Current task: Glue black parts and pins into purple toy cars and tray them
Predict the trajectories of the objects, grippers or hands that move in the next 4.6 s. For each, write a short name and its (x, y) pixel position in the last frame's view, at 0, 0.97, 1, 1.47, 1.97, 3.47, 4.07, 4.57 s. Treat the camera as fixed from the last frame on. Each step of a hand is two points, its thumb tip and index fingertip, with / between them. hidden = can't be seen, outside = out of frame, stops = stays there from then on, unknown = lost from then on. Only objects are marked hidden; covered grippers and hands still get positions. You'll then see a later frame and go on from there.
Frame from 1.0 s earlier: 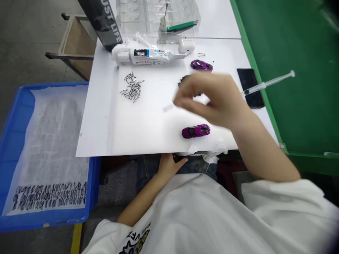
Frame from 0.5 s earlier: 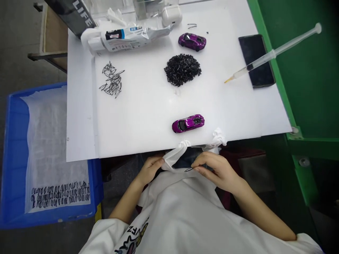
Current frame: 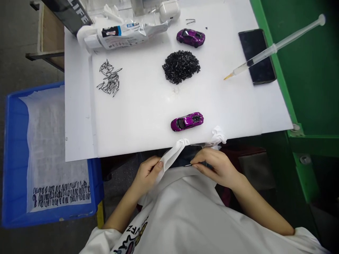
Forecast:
white tissue: (172, 155) (180, 168) (180, 168) (187, 159) (183, 143) stops
thin metal pin: (188, 166) (192, 164) (191, 164) (206, 150) (232, 128) (188, 109) hidden hidden
left hand: (162, 162)/(163, 170) (187, 163)/(186, 168) (190, 165)/(188, 168) (195, 165)/(190, 165) (172, 159)/(177, 153) (181, 113)/(180, 114) (177, 118)/(178, 119) (179, 126)/(183, 119)
right hand: (195, 164)/(193, 166) (195, 163)/(193, 162) (195, 162)/(193, 162) (196, 160)/(195, 163) (233, 121)/(232, 121) (198, 106)/(193, 105) (202, 104)/(194, 105) (201, 110)/(193, 111)

